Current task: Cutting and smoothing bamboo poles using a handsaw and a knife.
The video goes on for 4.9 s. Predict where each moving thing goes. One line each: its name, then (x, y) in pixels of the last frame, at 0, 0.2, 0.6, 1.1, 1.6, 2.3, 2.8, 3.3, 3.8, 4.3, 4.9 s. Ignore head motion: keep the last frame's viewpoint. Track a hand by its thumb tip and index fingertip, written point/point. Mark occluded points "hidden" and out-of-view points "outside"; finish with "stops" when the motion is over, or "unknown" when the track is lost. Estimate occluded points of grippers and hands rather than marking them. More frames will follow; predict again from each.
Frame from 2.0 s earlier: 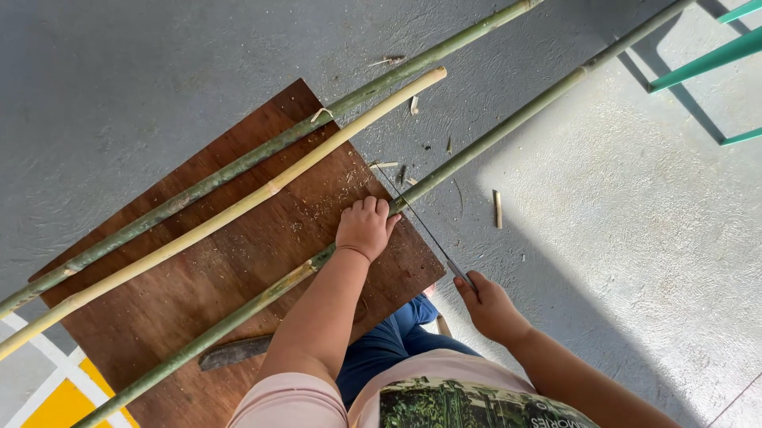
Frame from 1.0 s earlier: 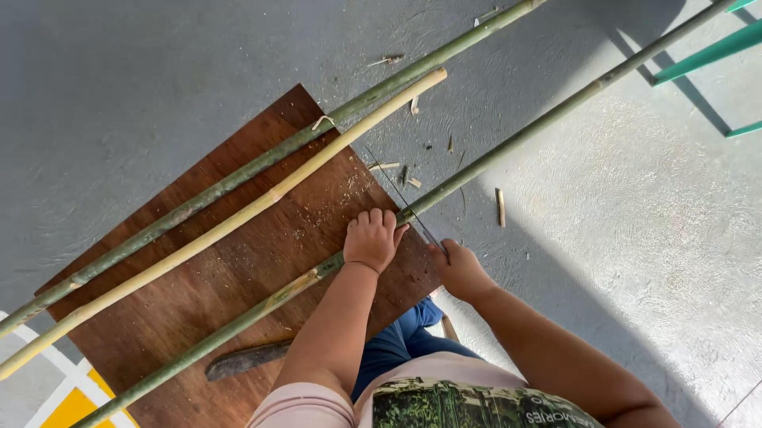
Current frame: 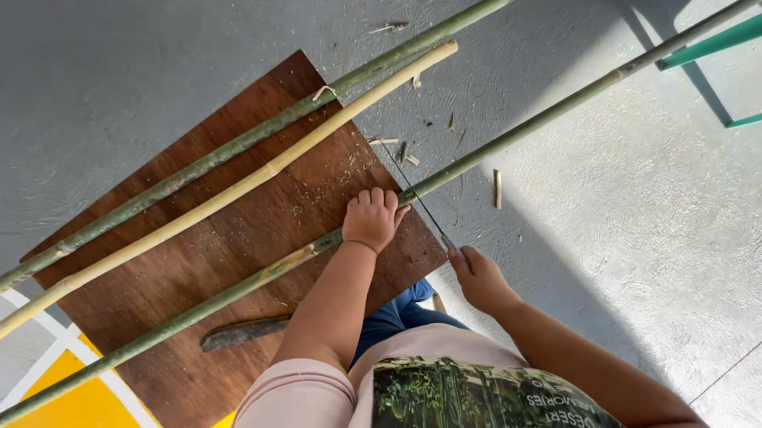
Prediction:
thin-bladed handsaw: (425, 208) (412, 197) (414, 199) (417, 203) (415, 200) (418, 201) (409, 200) (402, 185) stops
right hand: (452, 261)/(460, 276) (436, 243)/(445, 258) (438, 241)/(446, 255) (445, 246)/(453, 260) (437, 244)/(447, 257) (443, 257)/(450, 265) (429, 241)/(438, 253) (421, 230)/(432, 244) (426, 229)/(435, 242) stops

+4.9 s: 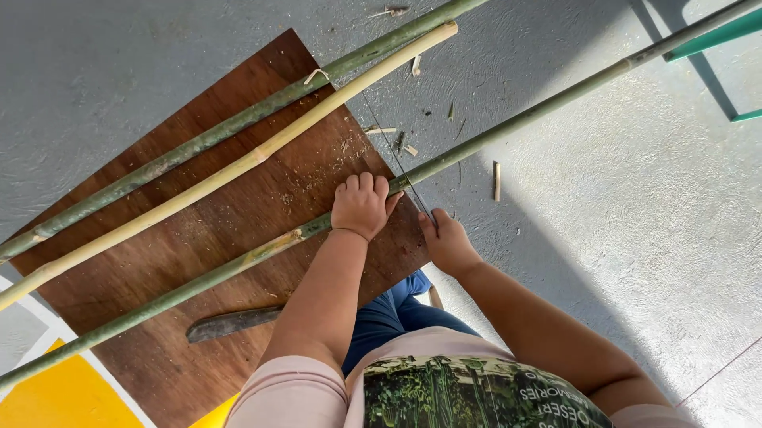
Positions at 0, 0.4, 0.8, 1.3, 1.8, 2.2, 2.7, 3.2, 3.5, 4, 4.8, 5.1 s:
thin-bladed handsaw: (401, 169) (404, 175) (422, 201) (430, 219) (436, 229) (430, 220) (420, 206) (412, 181) (410, 184) (399, 172) stops
left hand: (397, 194)/(376, 188) (400, 196)/(378, 189) (400, 193)/(377, 188) (399, 195)/(376, 191) (400, 197)/(377, 191) (401, 196)/(376, 189) (399, 194)/(374, 189) (397, 189)/(374, 185) (394, 190)/(370, 182) (387, 190)/(371, 187) (368, 182)/(354, 185) (378, 190)/(366, 188)
right hand: (424, 223)/(433, 235) (430, 230)/(438, 242) (445, 256)/(451, 268) (450, 265)/(459, 279) (454, 266)/(460, 280) (445, 266)/(452, 281) (439, 254)/(447, 267) (433, 232)/(442, 245) (435, 232)/(443, 247) (418, 217)/(426, 225) stops

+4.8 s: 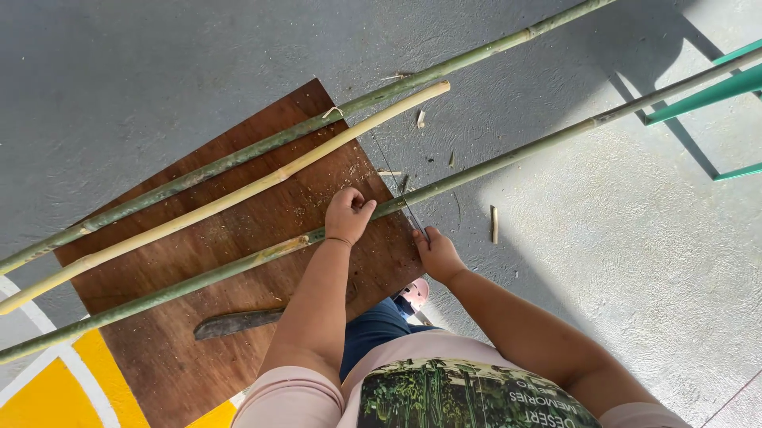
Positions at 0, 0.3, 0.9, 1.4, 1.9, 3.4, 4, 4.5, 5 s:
thin-bladed handsaw: (401, 194) (399, 194) (410, 187) (404, 197) (397, 201) (400, 220) (404, 214) (398, 196) (406, 234)
left hand: (372, 202)/(360, 205) (381, 211)/(370, 208) (368, 221)/(355, 210) (363, 226)/(345, 218) (354, 230)/(338, 224) (384, 219)/(369, 212) (391, 223)/(375, 214) (388, 210)/(370, 203) (380, 215)/(362, 208)
right hand: (416, 232)/(425, 241) (415, 233)/(424, 242) (423, 228)/(429, 240) (415, 235)/(421, 250) (407, 242)/(411, 255) (409, 253)/(416, 266) (414, 251)/(416, 266) (410, 234)/(416, 249) (420, 273)/(426, 284)

